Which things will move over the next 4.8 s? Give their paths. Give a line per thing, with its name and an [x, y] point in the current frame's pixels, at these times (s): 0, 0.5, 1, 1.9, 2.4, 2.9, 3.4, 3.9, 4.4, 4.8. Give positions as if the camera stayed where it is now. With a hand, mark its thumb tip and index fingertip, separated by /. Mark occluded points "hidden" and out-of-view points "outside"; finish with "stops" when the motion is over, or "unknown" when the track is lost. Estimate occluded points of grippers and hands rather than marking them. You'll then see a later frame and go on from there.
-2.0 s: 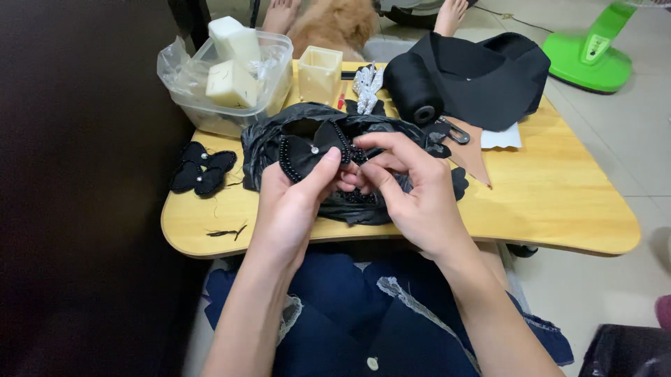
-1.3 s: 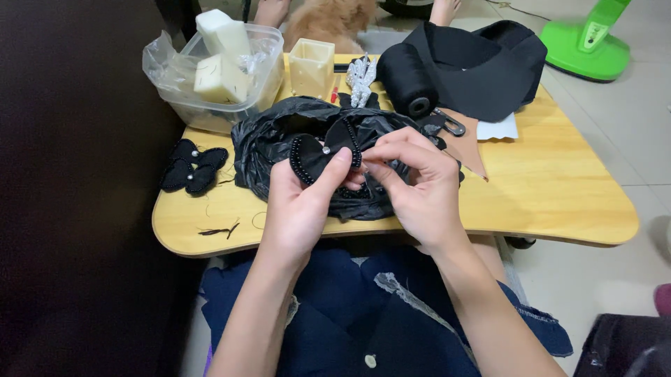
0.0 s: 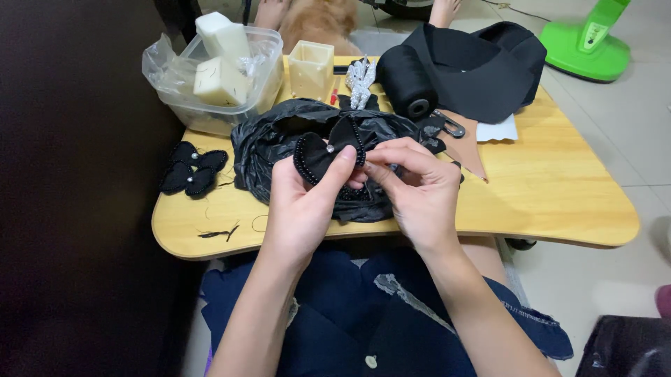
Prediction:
black beaded fabric bow: [328, 151] [327, 153] [328, 154] [326, 156] [327, 155] [326, 154] [330, 158] [284, 163] [160, 166] [156, 164]
sewing needle with black thread: [366, 159] [365, 161] [365, 160] [363, 165] [363, 164] [361, 159] [351, 155] [421, 136] [515, 120] [513, 119]
left hand: [349, 148]/[360, 165] [349, 148]/[360, 166] [349, 149]/[360, 166] [347, 150]/[357, 167] [348, 151]/[357, 170] [346, 151]/[355, 171] [348, 160]/[353, 178] [294, 161]/[297, 168] [167, 168]/[163, 179] [167, 164]/[155, 157]
right hand: [359, 163]/[361, 158] [360, 161]/[362, 158] [359, 162]/[361, 160] [360, 164]/[360, 166] [360, 163]/[360, 167] [359, 160]/[358, 156] [354, 157]/[353, 156] [434, 121]/[427, 128] [526, 118]/[515, 128] [524, 117]/[511, 132]

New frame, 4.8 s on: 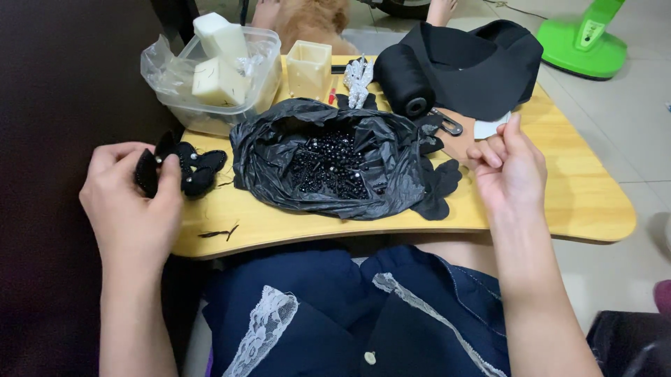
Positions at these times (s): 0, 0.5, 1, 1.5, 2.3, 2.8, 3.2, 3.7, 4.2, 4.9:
black beaded fabric bow: [156, 164] [154, 167] [287, 154] [298, 161] [311, 165] [330, 183] [273, 170] [214, 172] [296, 182] [332, 154]
sewing needle with black thread: [510, 117] [507, 119] [334, 158] [330, 166] [335, 174] [369, 154] [392, 139] hidden hidden hidden
left hand: [167, 164]/[155, 158] [164, 166]/[157, 178] [305, 151]/[308, 173] [315, 159]/[322, 183] [328, 164]/[331, 188] [324, 186]/[341, 199] [248, 189]/[272, 158] [201, 195]/[216, 176] [294, 199]/[297, 193] [358, 179]/[352, 184]
right hand: [521, 116]/[508, 130] [518, 117]/[503, 132] [345, 163]/[339, 156] [344, 180]/[337, 176] [342, 173]/[335, 178] [351, 166]/[340, 158] [422, 128]/[418, 126] [485, 113]/[520, 86] [321, 183]/[327, 197] [356, 160]/[349, 176]

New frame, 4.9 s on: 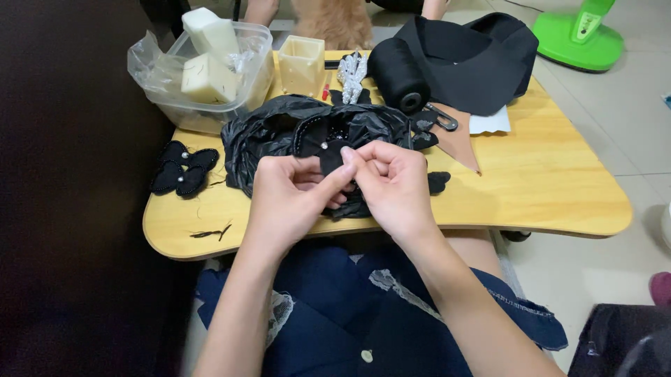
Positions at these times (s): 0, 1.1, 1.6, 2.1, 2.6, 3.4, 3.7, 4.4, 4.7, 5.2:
black beaded fabric bow: [323, 146] [313, 153] [309, 156] [290, 150] [255, 141] [183, 175] stops
sewing needle with black thread: hidden [353, 162] [353, 162] [371, 149] [390, 139] [350, 158] [356, 160] [394, 130] [414, 117] [422, 106]
left hand: [351, 171]/[345, 177] [328, 174]/[323, 180] [325, 176]/[321, 186] [314, 171]/[312, 181] [280, 158]/[270, 163] [327, 157]/[327, 123] [350, 171]/[357, 182] [250, 157]/[257, 182] [247, 152]/[253, 174] [247, 157]/[253, 174]
right hand: [349, 151]/[342, 168] [360, 163]/[360, 180] [361, 163]/[359, 179] [381, 150]/[378, 158] [394, 137]/[396, 149] [360, 158]/[359, 161] [356, 157]/[351, 174] [401, 126]/[398, 137] [415, 116]/[420, 124] [428, 110]/[424, 123]

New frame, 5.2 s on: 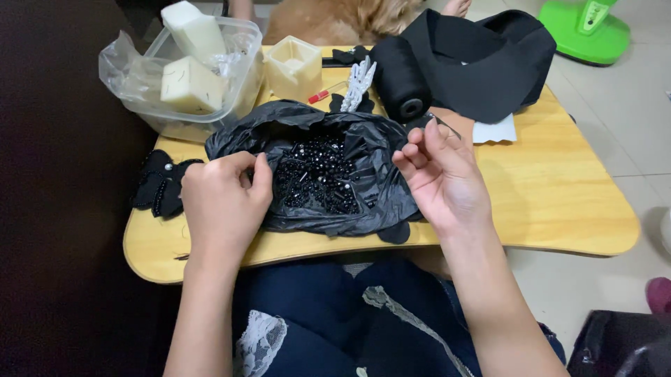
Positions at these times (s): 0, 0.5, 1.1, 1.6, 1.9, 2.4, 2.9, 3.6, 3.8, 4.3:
sewing needle with black thread: [431, 118] [435, 123] [441, 121] [438, 121] [436, 123] [432, 130] stops
left hand: [255, 164]/[260, 181] [253, 167]/[259, 183] [245, 164]/[250, 184] [241, 161]/[248, 182] [242, 160]/[248, 180] [266, 154]/[266, 157] [322, 188]/[316, 191] [332, 187]/[323, 191] [334, 186]/[324, 188] [312, 167]/[312, 173]
right hand: [437, 123]/[432, 135] [440, 123]/[430, 138] [444, 120]/[431, 138] [440, 120]/[429, 141] [437, 123]/[426, 143] [435, 129]/[424, 144] stops

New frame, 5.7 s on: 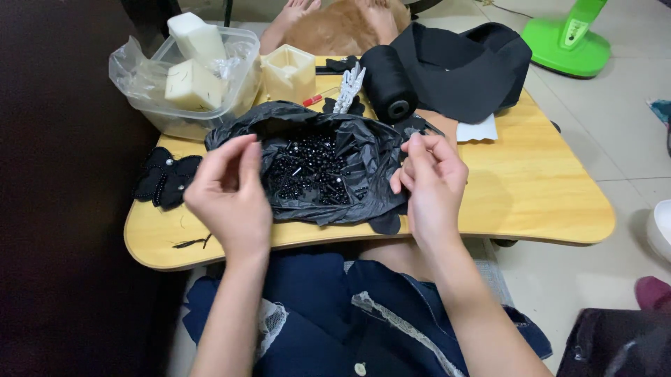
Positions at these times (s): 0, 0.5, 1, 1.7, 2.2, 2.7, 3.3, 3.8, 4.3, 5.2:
sewing needle with black thread: [413, 134] [340, 162] [348, 160] [403, 165] [447, 106] [329, 165] [327, 168] [330, 167] [335, 166] [331, 170]
black felt flower cutouts: [386, 223] [386, 223] [386, 223] [379, 221] [408, 197] [445, 167] stops
left hand: [252, 143]/[252, 136] [330, 161]/[320, 143] [323, 159]/[315, 146] [322, 157]/[316, 145] [324, 160]/[317, 148] [319, 156]/[315, 144] [318, 155]/[317, 145] [325, 156]/[323, 149] [334, 162]/[329, 149] [327, 160]/[317, 146]
right hand: [416, 133]/[405, 146] [347, 167]/[336, 169] [360, 160]/[350, 158] [407, 159]/[400, 169] [451, 119]/[437, 121] [337, 172]/[324, 175] [334, 176]/[323, 178] [337, 174]/[325, 179] [340, 172]/[330, 183] [334, 177]/[327, 191]

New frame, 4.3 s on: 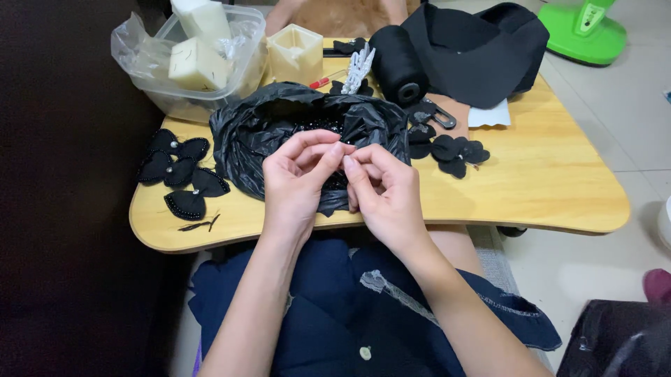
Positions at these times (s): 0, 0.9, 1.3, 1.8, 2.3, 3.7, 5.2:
sewing needle with black thread: [344, 152] [339, 155] [338, 156] [338, 157] [339, 157] [395, 136] [379, 139]
left hand: [342, 147]/[338, 134] [335, 145]/[325, 130] [335, 144]/[326, 128] [335, 146]/[322, 127] [337, 149]/[322, 124] [311, 138]/[309, 133] [338, 161]/[325, 167]
right hand: [349, 158]/[338, 169] [342, 162]/[334, 177] [342, 162]/[334, 176] [341, 162]/[335, 177] [342, 161]/[336, 178] [400, 137]/[388, 139] [384, 139]/[372, 144]

